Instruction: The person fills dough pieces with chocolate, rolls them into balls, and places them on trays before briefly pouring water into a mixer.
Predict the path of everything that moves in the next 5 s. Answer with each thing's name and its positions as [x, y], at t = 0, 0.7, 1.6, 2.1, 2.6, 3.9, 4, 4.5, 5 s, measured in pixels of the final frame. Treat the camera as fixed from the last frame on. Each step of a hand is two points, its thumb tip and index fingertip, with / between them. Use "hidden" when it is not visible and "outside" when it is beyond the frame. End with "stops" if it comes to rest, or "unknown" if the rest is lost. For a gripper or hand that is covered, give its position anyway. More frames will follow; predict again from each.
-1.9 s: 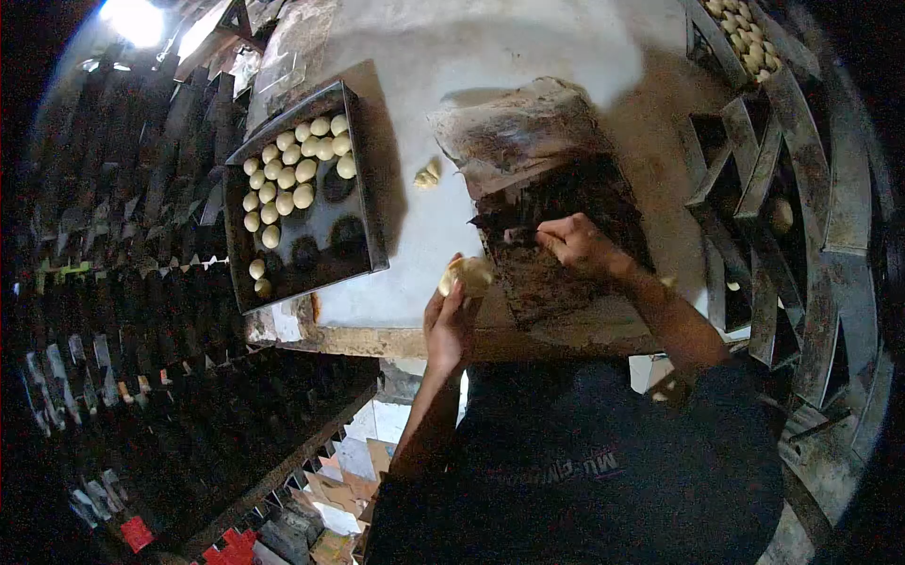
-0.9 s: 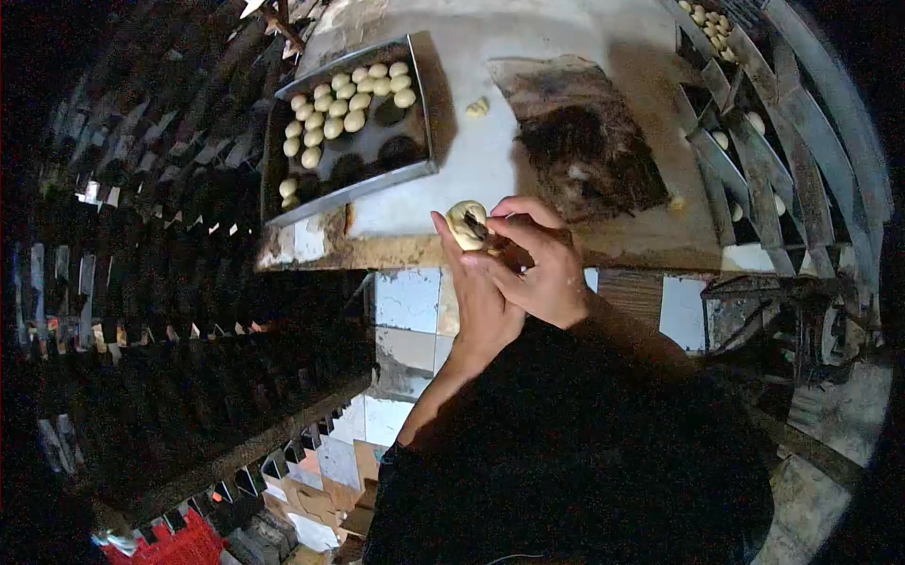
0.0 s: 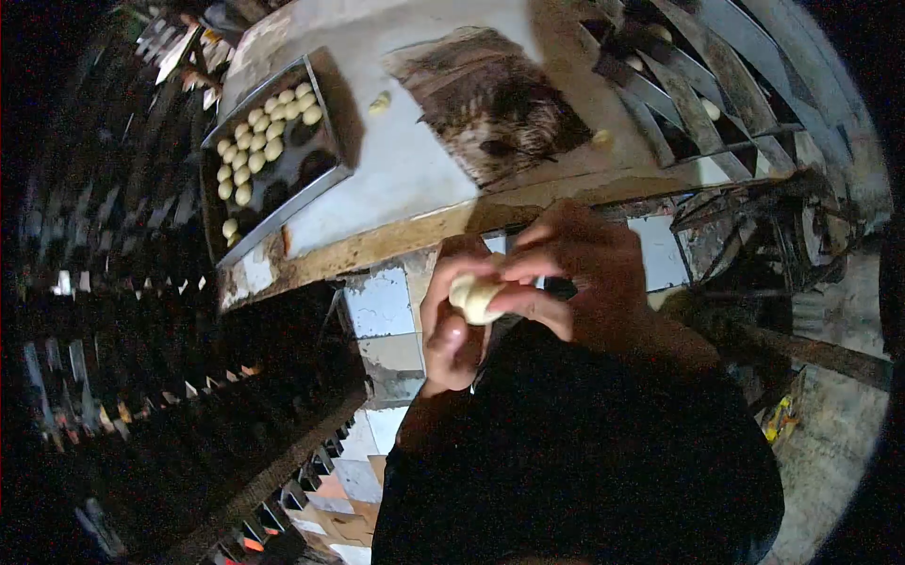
pale dough ball: [233, 240] [233, 240] [233, 240] [240, 209] [253, 163] [445, 276] [463, 269] [391, 162] [407, 128]
chocolate-coated spoon: [512, 151] [512, 151] [512, 151] [512, 151] [512, 151] [512, 151] [512, 151] [476, 129] [465, 102]
left hand: [456, 334]/[489, 262] [825, 132]/[809, 118] [746, 110]/[733, 74] [237, 232]/[225, 236] [268, 165]/[253, 149] [421, 274]/[440, 267] [436, 266]/[451, 261] [377, 154]/[387, 146] [399, 113]/[402, 113]
right hand: [506, 307]/[511, 269] [805, 150]/[803, 132] unknown

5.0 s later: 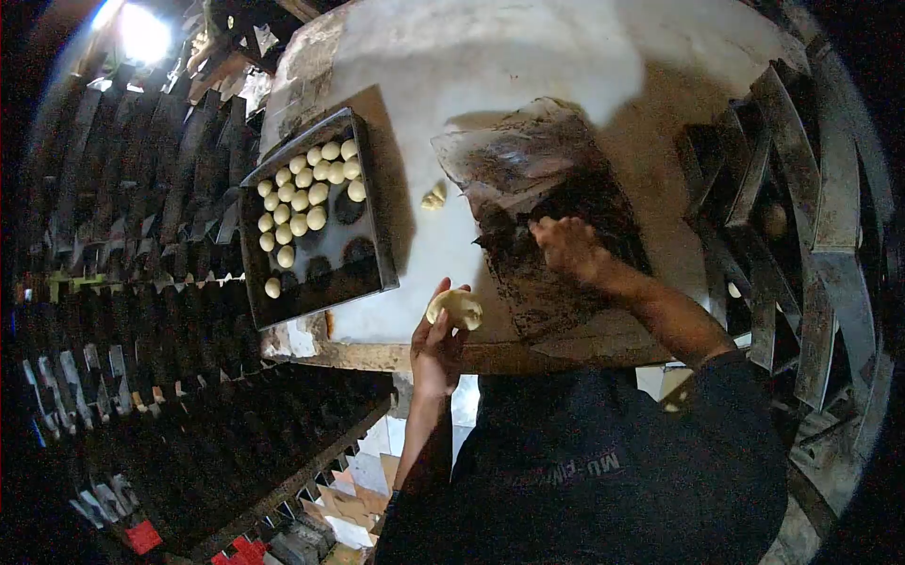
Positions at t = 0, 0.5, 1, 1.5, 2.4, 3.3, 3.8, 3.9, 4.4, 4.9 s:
pale dough ball: [455, 309] [501, 300] [420, 395] [350, 529] outside hidden hidden hidden hidden hidden
pale dough ball: [286, 256] [286, 256] [286, 256] [286, 256] [286, 256] [286, 256] [286, 256] [286, 256] [294, 248] [613, 352]
chocolate-coated spoon: [530, 226] [532, 290] [566, 306] [566, 306] [566, 306] [566, 306] [566, 306] [566, 306] [566, 306] hidden
left hand: [447, 311]/[452, 284] [482, 297]/[502, 279] [394, 407]/[404, 372] [366, 537]/[353, 497] outside unknown
right hand: [549, 234]/[548, 222] [562, 308]/[544, 288] [454, 388]/[449, 373] [366, 531]/[354, 535] [686, 561]/[703, 561] unknown

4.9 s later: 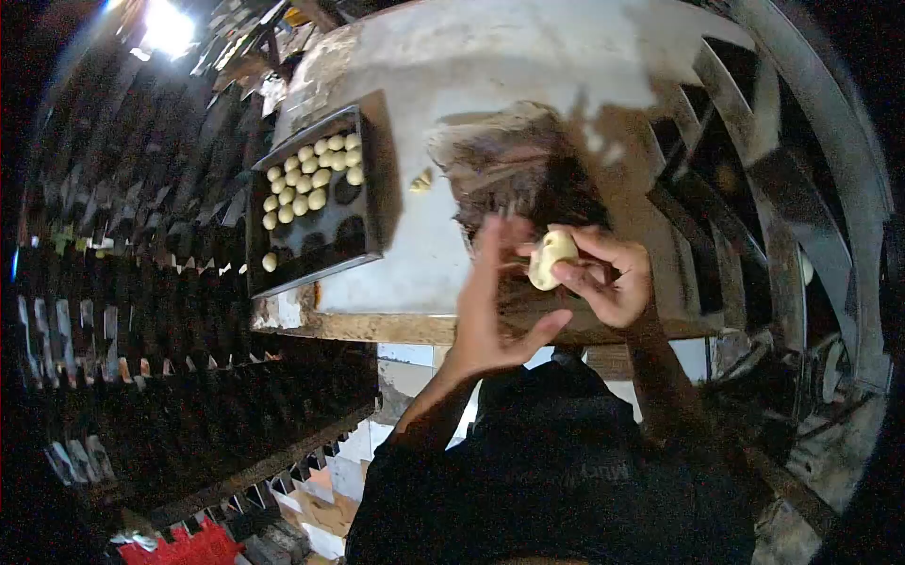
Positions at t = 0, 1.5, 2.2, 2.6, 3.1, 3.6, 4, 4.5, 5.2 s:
pale dough ball: [552, 258] [403, 306] [430, 257] [484, 252] [403, 307] [346, 465] [404, 483] [720, 490] hidden
chocolate-coated spoon: hidden [536, 280] [498, 217] [505, 255] [543, 286] stops
left hand: [564, 307]/[503, 216] [384, 306]/[403, 289] [417, 253]/[426, 240] [459, 247]/[481, 248] [418, 327]/[388, 291] [358, 483]/[343, 456] [373, 498]/[408, 461] [739, 526]/[771, 442] [831, 465]/[866, 414]
right hand: [561, 273]/[553, 239] [560, 300]/[556, 264] [506, 231]/[510, 227] [532, 269]/[516, 247] [405, 330]/[407, 301] [349, 470]/[348, 451] [422, 491]/[417, 491] [714, 505]/[734, 486] unknown

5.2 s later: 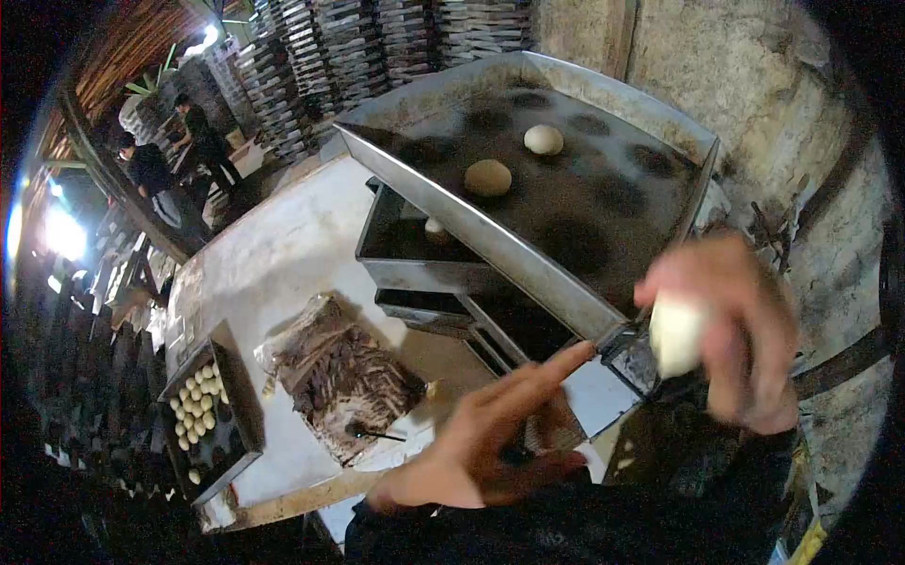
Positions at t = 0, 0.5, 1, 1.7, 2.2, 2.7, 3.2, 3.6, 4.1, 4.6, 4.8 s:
pale dough ball: [194, 476] [194, 476] [193, 471] [290, 458] [279, 530] [290, 517] [263, 470] [292, 438] [279, 462] outside outside
chocolate-coated spoon: [371, 432] [371, 432] [371, 432] [371, 432] [371, 432] [372, 433] [325, 405] [315, 426] [340, 432] [364, 437] [364, 437]
left hand: [588, 452]/[590, 376] [338, 441]/[330, 423] [195, 471]/[189, 474] [300, 462]/[286, 437] [271, 527]/[286, 522] [276, 520]/[291, 512] [250, 473]/[258, 459] [277, 439]/[291, 429] [262, 465]/[273, 448] outside/[240, 557] outside
right hand: [674, 348]/[656, 298] [516, 204]/[516, 134] [348, 386]/[352, 362] [305, 475]/[284, 444] [270, 508]/[273, 500] [389, 443]/[387, 433] [326, 409]/[318, 398] [325, 427]/[305, 419] [295, 470]/[296, 452] outside/[236, 552] outside

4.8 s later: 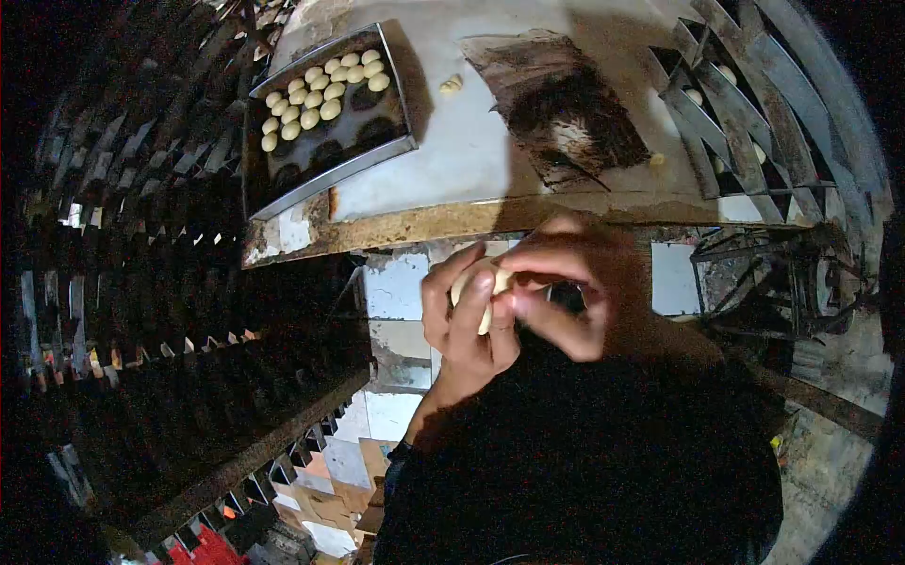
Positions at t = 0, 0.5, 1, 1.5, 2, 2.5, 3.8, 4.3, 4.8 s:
pale dough ball: [481, 294] [759, 221] [855, 206] hidden hidden hidden hidden hidden hidden
pale dough ball: [330, 109] [330, 109] [330, 109] [330, 109] [332, 103] [334, 97] [541, 254] [503, 167] [510, 94]
chocolate-coated spoon: [578, 169] [578, 169] [578, 169] [578, 169] [578, 169] [578, 169] [578, 169] [559, 149] [548, 108]
left hand: [519, 296]/[494, 263] [773, 253]/[763, 232] [879, 226]/[867, 208] [877, 248]/[877, 209] [620, 129]/[616, 112] [348, 90]/[334, 103] [542, 256]/[548, 257] [485, 176]/[492, 169] [489, 102]/[483, 100]
right hand: [509, 318]/[508, 256] [775, 244]/[781, 210] [858, 226]/[866, 205] unknown

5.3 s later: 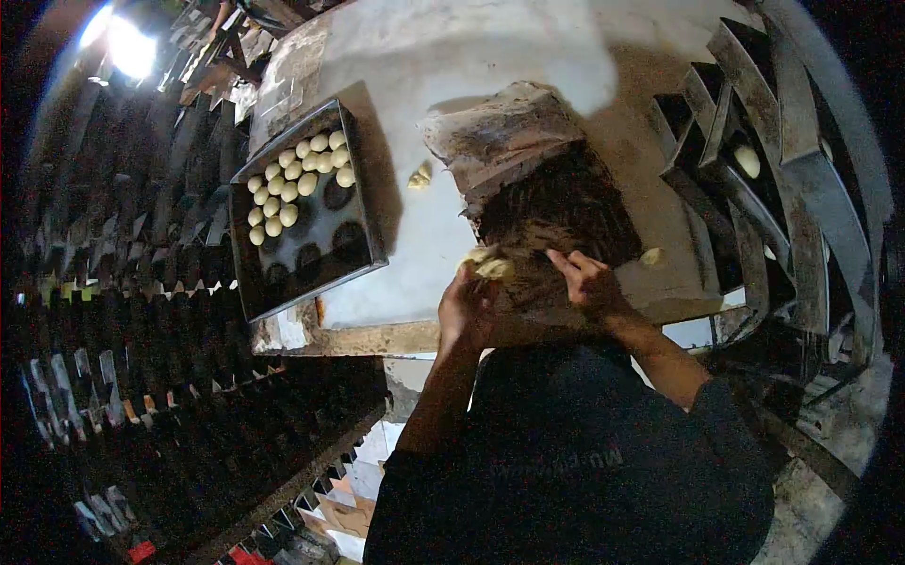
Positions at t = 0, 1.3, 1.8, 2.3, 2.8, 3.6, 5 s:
pale dough ball: [486, 263] [456, 560] [788, 521] hidden hidden hidden hidden
pale dough ball: [345, 175] [345, 175] [345, 175] hidden hidden [344, 169] [510, 412]
chocolate-coated spoon: [537, 256] [559, 275] stops
left hand: [462, 261]/[479, 252] outside/[467, 530] [785, 502]/[812, 453] [862, 424]/[869, 400] [846, 437]/[866, 400] [347, 161]/[337, 170] [482, 414]/[502, 400]
right hand: [566, 274]/[553, 253] [477, 559]/outside [749, 498]/[768, 487] unknown

